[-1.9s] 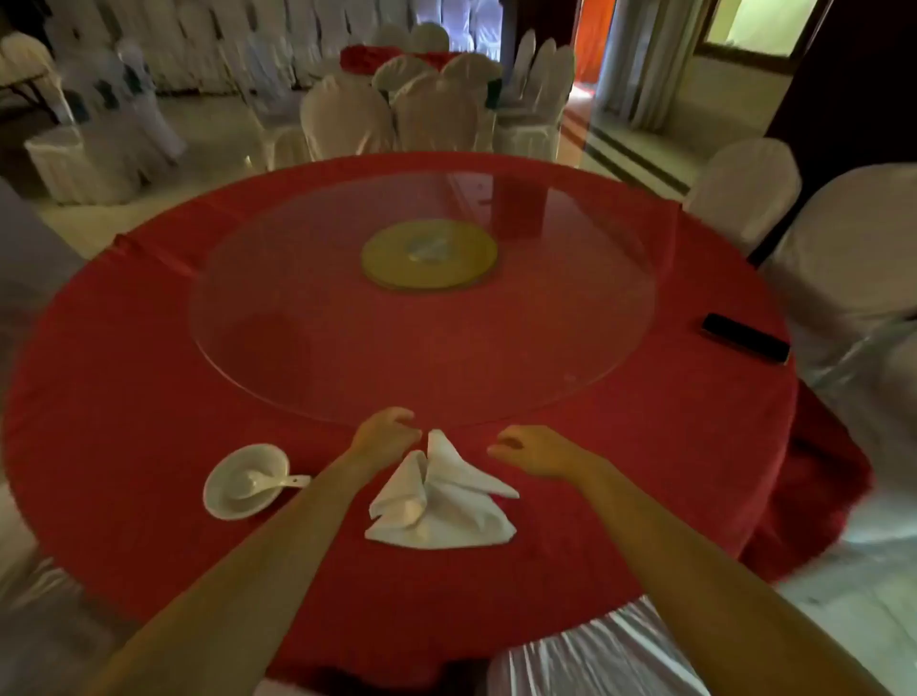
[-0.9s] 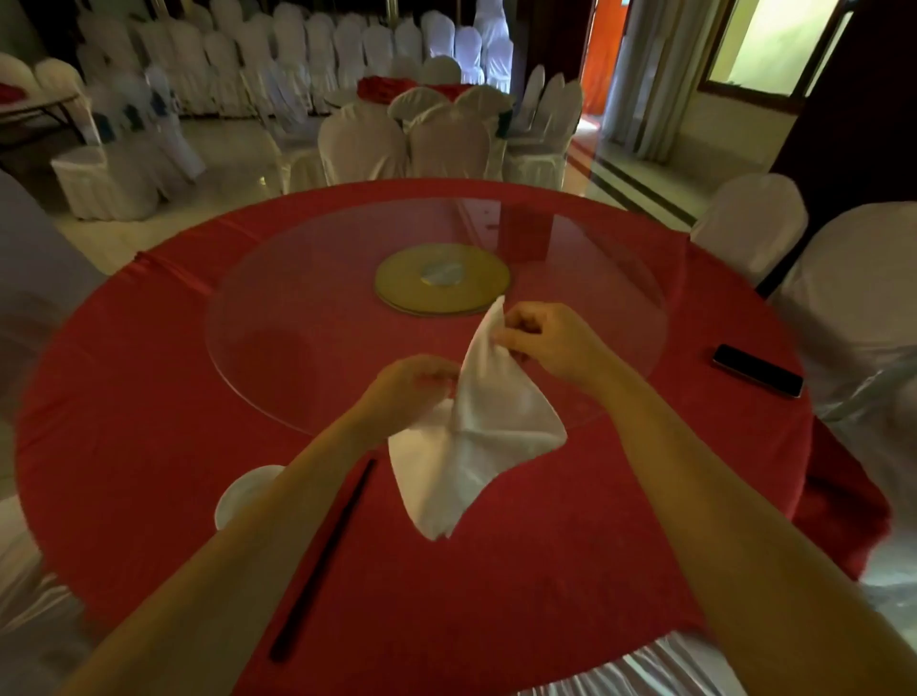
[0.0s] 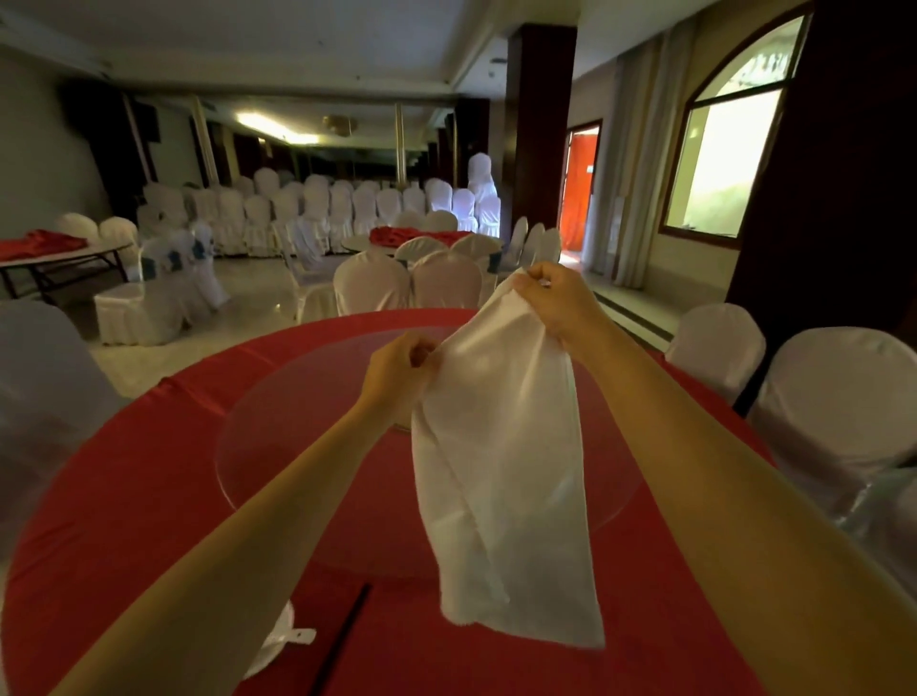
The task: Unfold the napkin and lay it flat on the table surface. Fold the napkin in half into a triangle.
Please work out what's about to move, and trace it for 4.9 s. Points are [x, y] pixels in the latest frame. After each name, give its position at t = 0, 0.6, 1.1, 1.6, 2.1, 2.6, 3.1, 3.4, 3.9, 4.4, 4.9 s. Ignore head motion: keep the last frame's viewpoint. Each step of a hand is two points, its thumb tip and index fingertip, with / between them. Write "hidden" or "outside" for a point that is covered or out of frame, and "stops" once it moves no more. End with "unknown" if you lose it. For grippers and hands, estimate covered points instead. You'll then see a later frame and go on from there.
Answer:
white cloth napkin: [504, 466] [501, 465] [503, 445] [500, 458] [480, 503] [482, 534] [479, 534] [482, 516] [486, 526] [493, 553] [498, 592]
left hand: [436, 356]/[438, 352] [390, 399]/[403, 401] [368, 327]/[368, 336] [380, 322]/[382, 333] [401, 405]/[402, 411] [430, 460]/[431, 438] [453, 500]/[448, 478] [392, 585]/[396, 569] [376, 648]/[390, 619] outside/[378, 687] outside/[461, 667]
right hand: [516, 271]/[513, 281] [524, 291]/[522, 302] [618, 272]/[618, 291] [639, 313]/[634, 335] [582, 389]/[579, 410] [544, 433]/[551, 425] [502, 501]/[507, 478] [524, 529]/[524, 517] [579, 648]/[564, 627] outside/[591, 671] [595, 679]/[578, 667]

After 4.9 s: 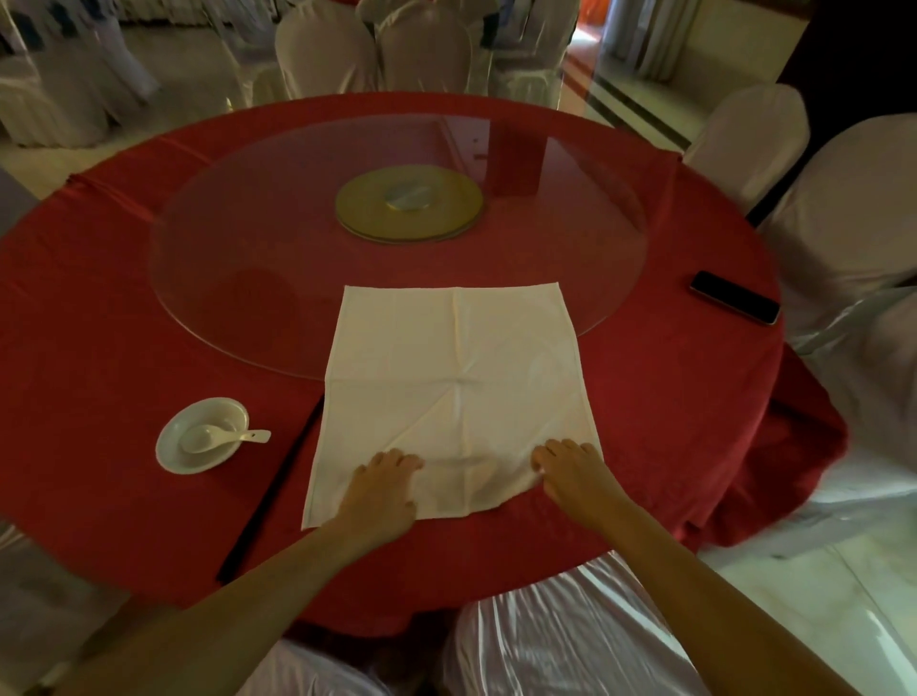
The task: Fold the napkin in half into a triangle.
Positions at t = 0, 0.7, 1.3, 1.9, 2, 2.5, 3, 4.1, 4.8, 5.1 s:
white cloth napkin: [458, 397] [424, 366] [398, 371] [409, 373] [406, 375] [402, 370] [403, 376] [403, 370] [399, 366] [400, 356]
left hand: [409, 500]/[420, 461] [425, 391]/[440, 377] [363, 326]/[363, 315] [349, 285]/[354, 282] [351, 284]/[357, 285] [338, 288]/[342, 287] [350, 293]/[356, 285] [398, 328]/[399, 304] [408, 383]/[418, 357] [393, 361]/[403, 354]
right hand: [549, 470]/[535, 460] [493, 372]/[481, 353] [418, 319]/[414, 296] [385, 283]/[383, 286] [380, 282]/[378, 284] [399, 312]/[395, 295] [483, 297]/[493, 277] [349, 515]/[333, 489] [441, 369]/[454, 358] [443, 360]/[447, 343]

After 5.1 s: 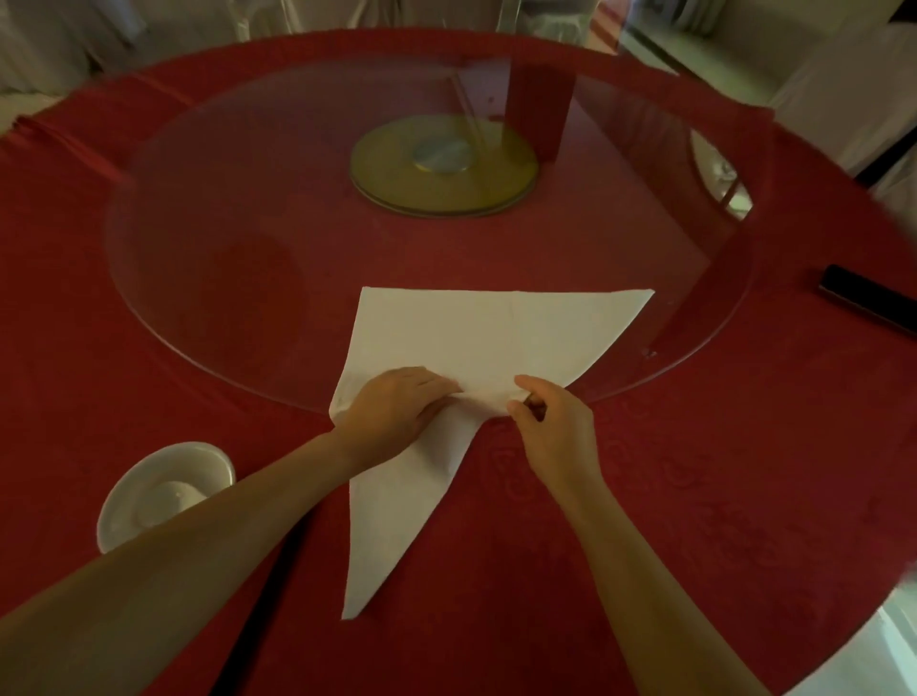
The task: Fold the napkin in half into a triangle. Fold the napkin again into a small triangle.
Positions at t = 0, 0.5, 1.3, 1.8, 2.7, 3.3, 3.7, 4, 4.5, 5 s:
white cloth napkin: [451, 387] [492, 330] [585, 492] [614, 491] [607, 593] [579, 559] [566, 556] [571, 560] [535, 569] [532, 557]
left hand: [442, 396]/[454, 383] [465, 261]/[434, 268] [469, 435]/[468, 438] [464, 435]/[466, 441] [437, 493]/[439, 489] [520, 506]/[539, 464] [575, 499]/[583, 447] [585, 491]/[586, 439] [560, 470]/[568, 461] [572, 483]/[571, 447]
right hand: [516, 397]/[519, 370] [585, 247]/[574, 254] [608, 382]/[598, 382] [664, 369]/[659, 372] [651, 438]/[636, 438] [661, 446]/[649, 432] [715, 503]/[726, 479] [751, 536]/[768, 533] [570, 583]/[564, 561] outside/[498, 651]

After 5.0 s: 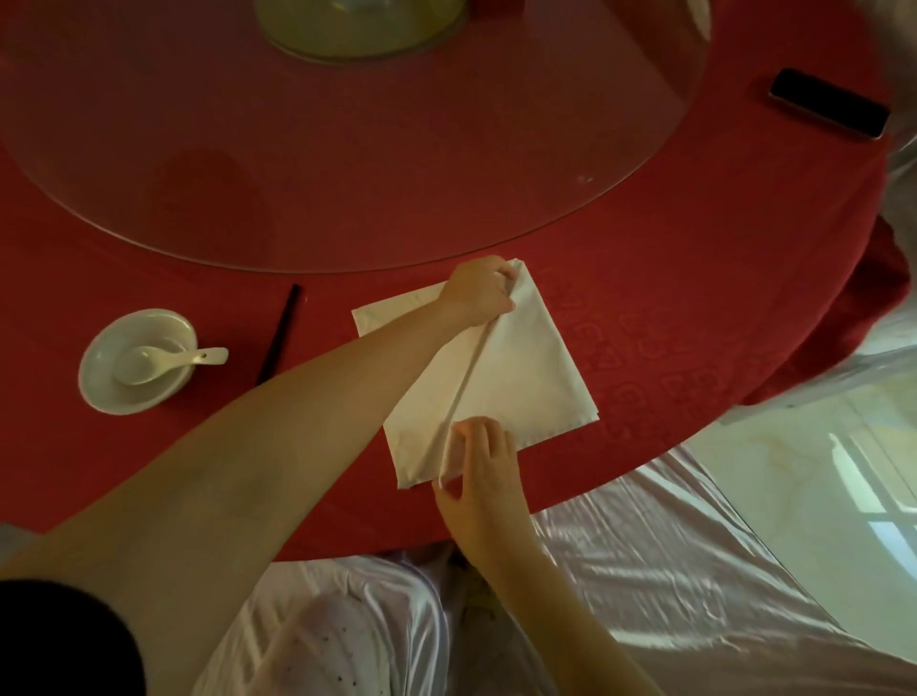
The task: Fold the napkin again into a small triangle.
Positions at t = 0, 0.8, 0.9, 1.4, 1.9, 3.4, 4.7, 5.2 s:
white cloth napkin: [476, 367] [475, 367] [473, 368] [466, 368] [473, 371] [466, 377] [468, 384] [473, 383]
left hand: [510, 306]/[511, 277] [407, 366]/[421, 357] [412, 383]/[422, 373] [434, 444]/[428, 419] [433, 444]/[426, 420] [427, 483]/[428, 465] [430, 484]/[434, 466] [444, 387]/[432, 341]
right hand: [437, 472]/[447, 435] [421, 489]/[427, 484] [416, 486]/[423, 480] [519, 332]/[521, 293] [512, 303]/[516, 265] [516, 265]/[505, 262] [483, 314]/[495, 271] [468, 373]/[482, 326]

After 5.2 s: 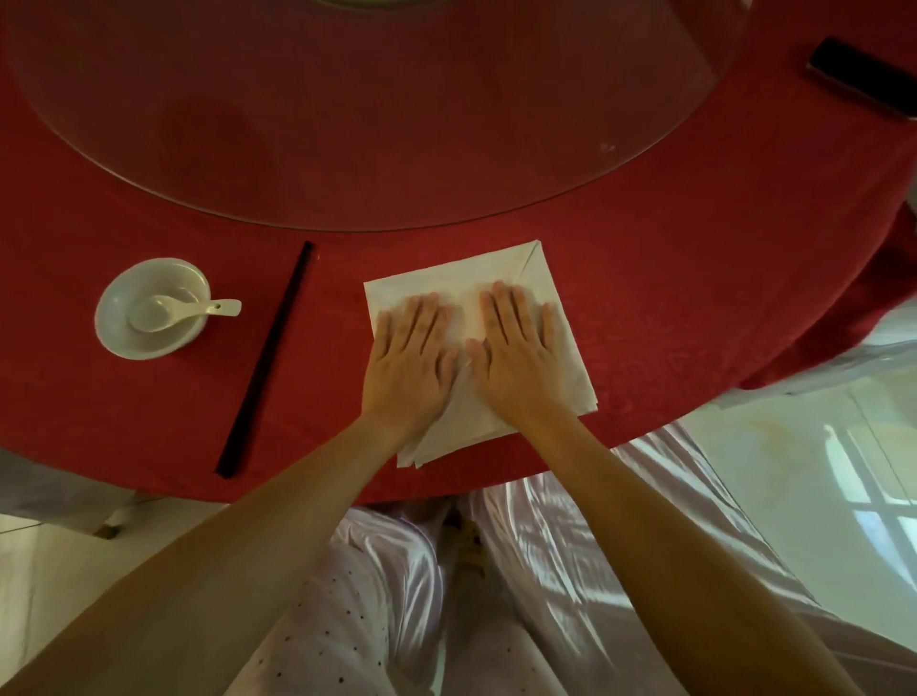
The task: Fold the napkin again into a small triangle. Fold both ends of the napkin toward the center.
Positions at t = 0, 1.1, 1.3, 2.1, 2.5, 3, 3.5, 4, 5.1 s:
white cloth napkin: [480, 349] [487, 347] [487, 348] [507, 284] [530, 154] [541, 158] [498, 314] stops
left hand: [452, 351]/[442, 305] [386, 293]/[389, 287] [385, 307]/[393, 280] [379, 242]/[389, 228] [349, 115]/[364, 53] [329, 75]/[328, 85] [380, 274]/[388, 275] [452, 357]/[443, 351] [481, 356]/[489, 337]
right hand: [476, 339]/[492, 293] [607, 360]/[621, 357] [590, 376]/[608, 363] [642, 293]/[641, 279] [712, 153]/[698, 131] [734, 114]/[717, 129] [601, 270]/[601, 267] [521, 356]/[532, 359] [511, 374]/[508, 395]

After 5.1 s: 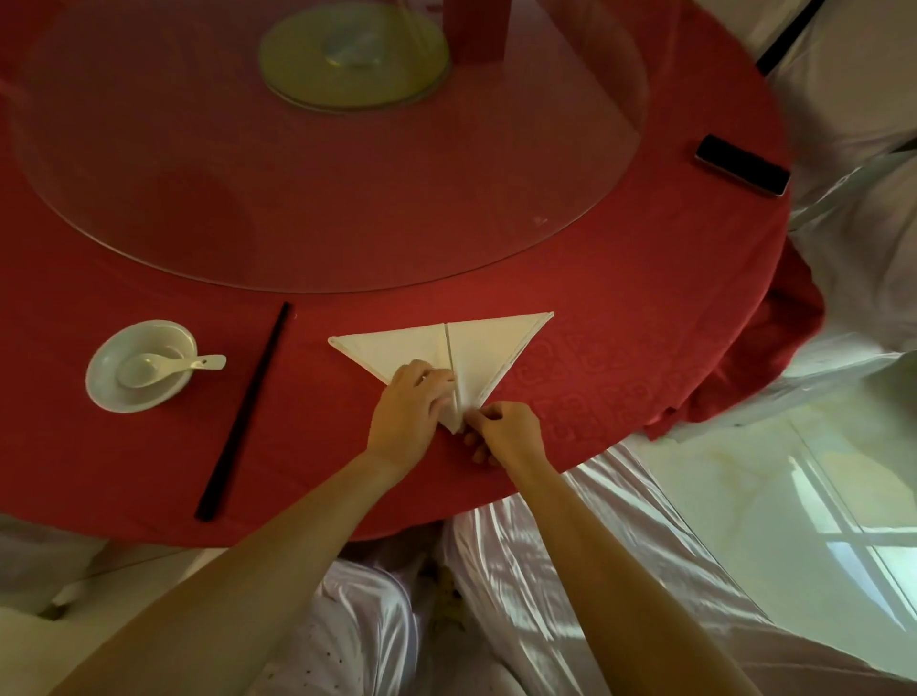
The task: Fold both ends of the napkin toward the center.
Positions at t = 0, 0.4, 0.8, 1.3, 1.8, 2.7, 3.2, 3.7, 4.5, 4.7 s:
white cloth napkin: [451, 362] [450, 361] [451, 360] [449, 358] [423, 358] [399, 365] [399, 374] [396, 375] [442, 374] [441, 374]
left hand: [441, 397]/[447, 380] [449, 399]/[458, 389] [424, 382]/[453, 382] [433, 381]/[454, 374] [496, 308]/[467, 269] [339, 344]/[343, 338] [329, 372]/[340, 349] [325, 379]/[333, 369] [374, 398]/[374, 394] [379, 385]/[360, 377]
right hand: [469, 412]/[465, 430] [475, 408]/[485, 407] [459, 411]/[481, 412] [463, 401]/[471, 402] [463, 423]/[461, 372] [444, 413]/[452, 419] [450, 411]/[460, 420] [452, 401]/[460, 395] [517, 372]/[512, 364] [521, 359]/[529, 353]

